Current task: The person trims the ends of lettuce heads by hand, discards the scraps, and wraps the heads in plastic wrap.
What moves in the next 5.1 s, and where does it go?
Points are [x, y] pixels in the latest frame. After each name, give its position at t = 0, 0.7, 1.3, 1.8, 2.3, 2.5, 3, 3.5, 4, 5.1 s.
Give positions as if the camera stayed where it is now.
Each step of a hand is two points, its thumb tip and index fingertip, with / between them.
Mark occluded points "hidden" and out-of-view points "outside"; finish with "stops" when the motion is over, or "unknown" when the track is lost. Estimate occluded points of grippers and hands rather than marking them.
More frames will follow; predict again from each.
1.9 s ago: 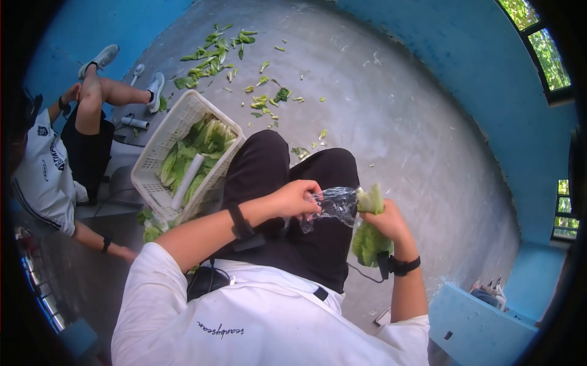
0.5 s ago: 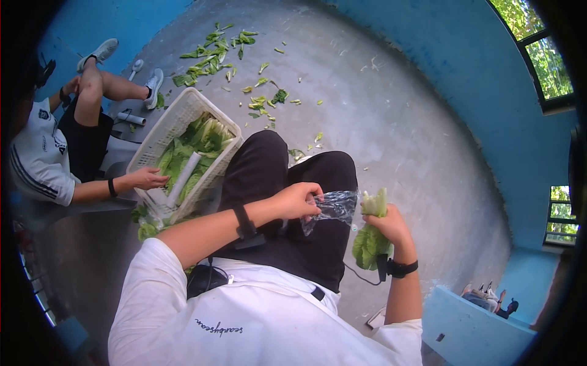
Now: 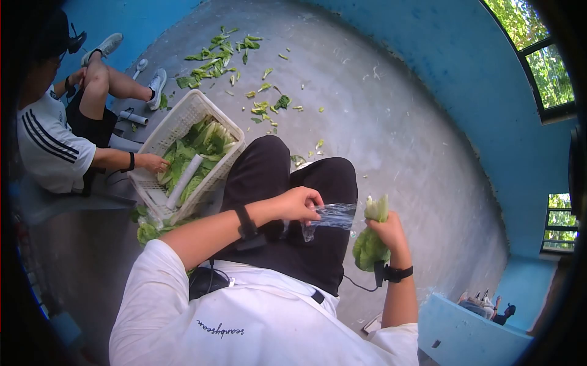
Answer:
bunch of green lettuce: [371, 237] [385, 237] [347, 236] [337, 235] [337, 235] [338, 235] [337, 234] [336, 236] [340, 239] [341, 238]
piece of clear plastic wrap: [334, 216] [335, 217] [326, 220] [324, 214] [327, 218] [327, 219] [333, 208] [354, 200] stops
left hand: [318, 218]/[321, 209] [323, 215]/[327, 208] [327, 214]/[327, 208] [323, 206]/[325, 197] [330, 210]/[326, 202] [334, 210]/[329, 202] [337, 211]/[331, 203] [338, 208]/[332, 203] [340, 210]/[338, 203] [339, 211]/[348, 202]
right hand: [369, 221]/[371, 219] [390, 217]/[389, 211] [343, 214]/[348, 201] [333, 211]/[347, 194] [330, 210]/[349, 193] [339, 205]/[349, 194] [345, 205]/[351, 200] [345, 214]/[348, 206] [352, 217]/[357, 206] [351, 217]/[355, 214]

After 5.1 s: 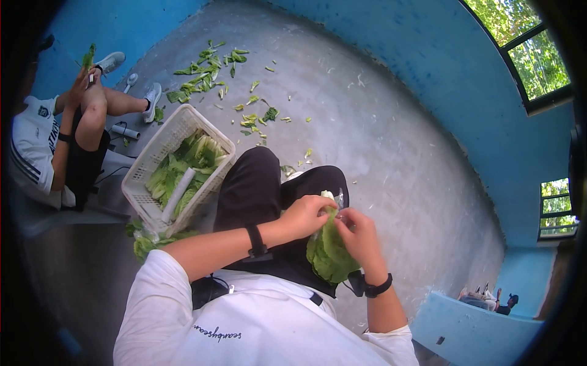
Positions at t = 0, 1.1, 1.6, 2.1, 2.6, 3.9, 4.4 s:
bunch of green lettuce: [329, 241] [322, 239] [320, 240] [319, 243] [319, 248] [320, 239] [319, 241]
piece of clear plastic wrap: [339, 203] [323, 202] [309, 215] [327, 211] hidden [322, 209] [315, 216]
left hand: [327, 215]/[334, 206] [314, 212]/[322, 199] [298, 218]/[320, 203] [323, 210]/[331, 203] [342, 208]/[355, 205] [306, 229]/[298, 217] [310, 225]/[306, 224]
right hand: [338, 220]/[341, 217] [322, 226]/[326, 212] [321, 226]/[324, 211] [320, 227]/[322, 213] [318, 232]/[319, 221] [325, 233]/[326, 222] [319, 232]/[319, 225]

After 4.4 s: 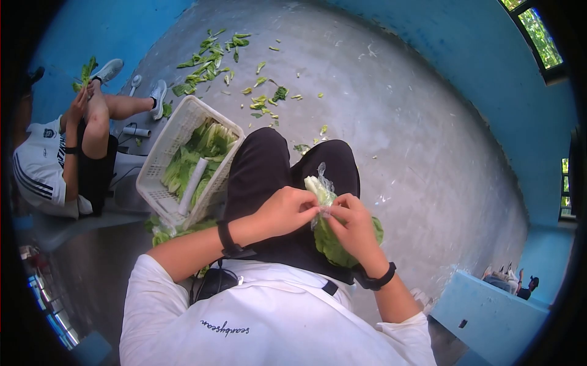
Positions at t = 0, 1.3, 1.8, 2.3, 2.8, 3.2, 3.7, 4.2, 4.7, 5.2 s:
bunch of green lettuce: [328, 227] [334, 227] [342, 225] [340, 227] [335, 228] [335, 222] [327, 279] [322, 249] [326, 247] [327, 255]
piece of clear plastic wrap: [323, 199] [332, 191] [344, 188] [340, 198] [344, 204] [343, 204] [348, 262] [337, 225] [336, 232] [333, 241]
left hand: [318, 211]/[314, 209] [314, 226]/[330, 210] [317, 221]/[333, 208] [323, 207]/[326, 177] [337, 209]/[331, 200] [333, 197]/[343, 188] [354, 267]/[361, 257] [336, 214]/[346, 210] [330, 225]/[348, 205] [329, 225]/[350, 205]
right hand: [329, 217]/[329, 210] [348, 248]/[342, 236] [355, 181]/[353, 184] [352, 201]/[352, 203] [353, 212]/[352, 209] [389, 219]/[385, 220] [349, 209]/[347, 208] [355, 228]/[353, 222] [357, 231]/[362, 223] [356, 221]/[356, 213]

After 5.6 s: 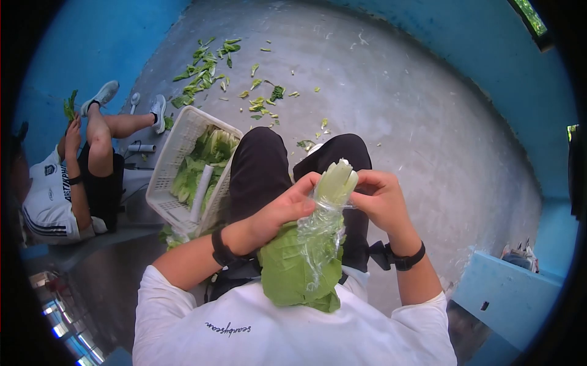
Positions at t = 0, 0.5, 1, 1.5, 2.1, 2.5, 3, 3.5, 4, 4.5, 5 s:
bunch of green lettuce: [314, 238] [315, 233] [312, 220] [319, 247] [326, 244] [327, 235] [306, 249] [291, 276] [288, 238] [289, 251] [305, 197]
piece of clear plastic wrap: [323, 222] [323, 213] [319, 200] [328, 230] [341, 221] [341, 209] [316, 224] [314, 249] [295, 208] [310, 220] [350, 160]
left hand: [314, 203]/[331, 180] [313, 198]/[323, 174] [304, 191]/[319, 178] [311, 219]/[340, 210] [328, 210]/[330, 197] [323, 200]/[335, 205] [320, 263]/[326, 246] [302, 300]/[323, 290] [305, 244]/[321, 226] [311, 257]/[333, 229] [263, 219]/[304, 175]
right hand: [343, 196]/[340, 188] [353, 191]/[342, 173] [345, 230]/[346, 222] [346, 214]/[347, 203] [348, 216]/[336, 202] [349, 208]/[351, 206] [348, 219]/[353, 210] [322, 230]/[327, 215] [320, 232]/[302, 195] [293, 248]/[278, 219] [340, 171]/[327, 158]

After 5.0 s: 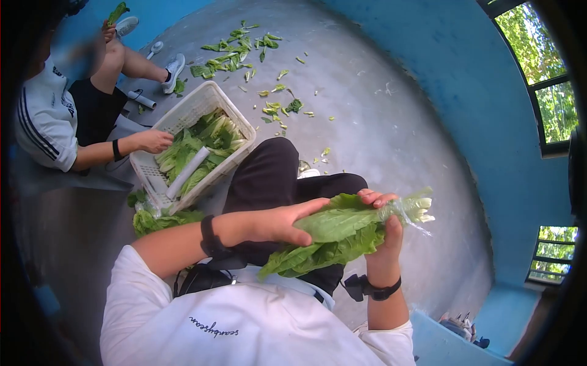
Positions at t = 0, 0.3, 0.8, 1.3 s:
bunch of green lettuce: [347, 229] [350, 234] [340, 261] [331, 240]
piece of clear plastic wrap: [396, 213] [391, 219] [384, 249] [353, 216]
left hand: [314, 240]/[334, 205] [321, 255]/[338, 217] [298, 274]/[329, 241] [341, 263]/[356, 204]
right hand: [389, 219]/[376, 204] [391, 241]/[369, 194] [373, 282]/[357, 257] [324, 236]/[346, 189]

